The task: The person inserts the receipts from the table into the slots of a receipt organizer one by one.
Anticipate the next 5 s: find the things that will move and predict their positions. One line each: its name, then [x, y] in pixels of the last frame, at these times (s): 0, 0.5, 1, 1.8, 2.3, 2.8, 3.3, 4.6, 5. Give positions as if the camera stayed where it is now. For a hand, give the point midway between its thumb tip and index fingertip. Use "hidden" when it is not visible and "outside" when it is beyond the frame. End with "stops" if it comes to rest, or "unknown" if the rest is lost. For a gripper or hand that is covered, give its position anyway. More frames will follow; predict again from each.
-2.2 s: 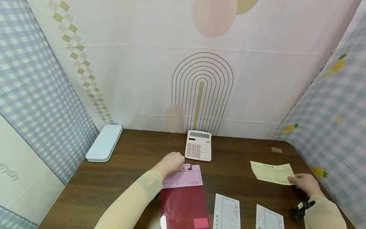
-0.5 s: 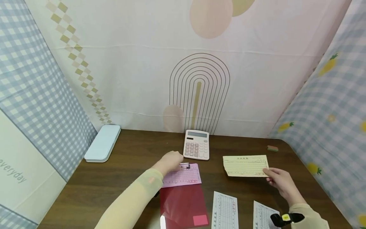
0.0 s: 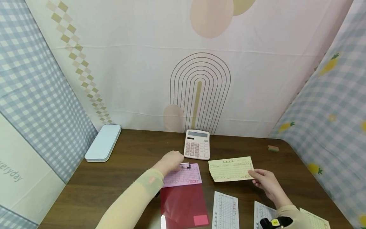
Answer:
yellow paper receipt: [231, 169] [219, 173] [211, 176] [194, 181] [187, 180] [182, 179] [182, 178] [182, 175] [182, 175]
right hand: [249, 171] [237, 173] [229, 175] [213, 181] [205, 179] [199, 178] [198, 178] [198, 174] [198, 173]

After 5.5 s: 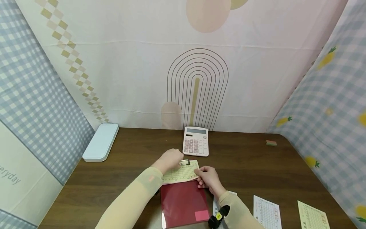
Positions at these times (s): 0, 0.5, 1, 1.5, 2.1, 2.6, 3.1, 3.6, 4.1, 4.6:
yellow paper receipt: [181, 173] [181, 175] [181, 181] stops
white paper receipt: [216, 207] [216, 207] [216, 207] [216, 207] [216, 207] [227, 216] [228, 215] [228, 214] [226, 216] [230, 220]
right hand: [197, 171] [200, 170] [207, 173] [218, 180] [227, 186] [231, 193] [232, 194] [232, 192] [232, 195] [234, 197]

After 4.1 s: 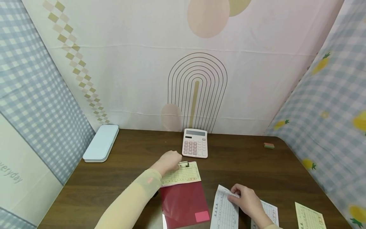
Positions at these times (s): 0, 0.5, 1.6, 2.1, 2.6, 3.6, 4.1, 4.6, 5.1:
white paper receipt: [225, 209] [228, 212] [230, 206] [213, 194] [206, 188] [187, 181] [182, 179] stops
right hand: [231, 195] [233, 198] [244, 191] [231, 184] [224, 179] [205, 177] [199, 177] stops

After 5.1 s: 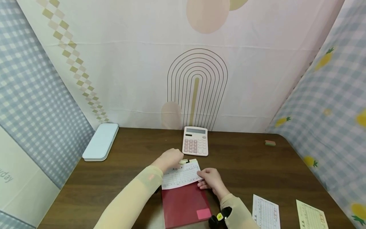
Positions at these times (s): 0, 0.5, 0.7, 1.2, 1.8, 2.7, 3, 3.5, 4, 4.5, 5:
right hand: [199, 173] [200, 174] [199, 173] [199, 172] [198, 170] [198, 170] [200, 169] [205, 169] [215, 171] [233, 177] [249, 186]

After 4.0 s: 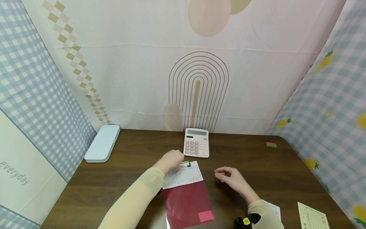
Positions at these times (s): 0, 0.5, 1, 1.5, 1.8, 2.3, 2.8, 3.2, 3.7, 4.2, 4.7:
white paper receipt: [274, 210] [274, 210] [274, 210] [274, 210] [274, 210] [267, 216] [267, 216] [266, 218] stops
right hand: [216, 173] [234, 179] [251, 187] [263, 194] [266, 196] [266, 198] [266, 199] [266, 201] [265, 203] [266, 204] [267, 207]

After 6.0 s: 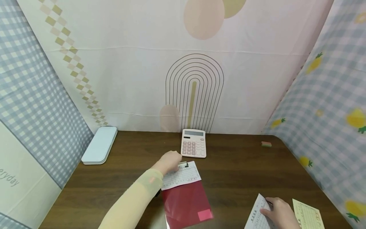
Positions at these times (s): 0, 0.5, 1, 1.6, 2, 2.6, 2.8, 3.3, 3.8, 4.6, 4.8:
white paper receipt: [259, 215] [256, 217] [253, 217] [241, 206] [237, 204] [222, 200] [217, 196] [205, 194] [200, 191] [188, 181] [185, 181]
right hand: [263, 206] [263, 205] [263, 206] [255, 194] [250, 188] [235, 183] [230, 181] [219, 178] [212, 176] [202, 172] [200, 172]

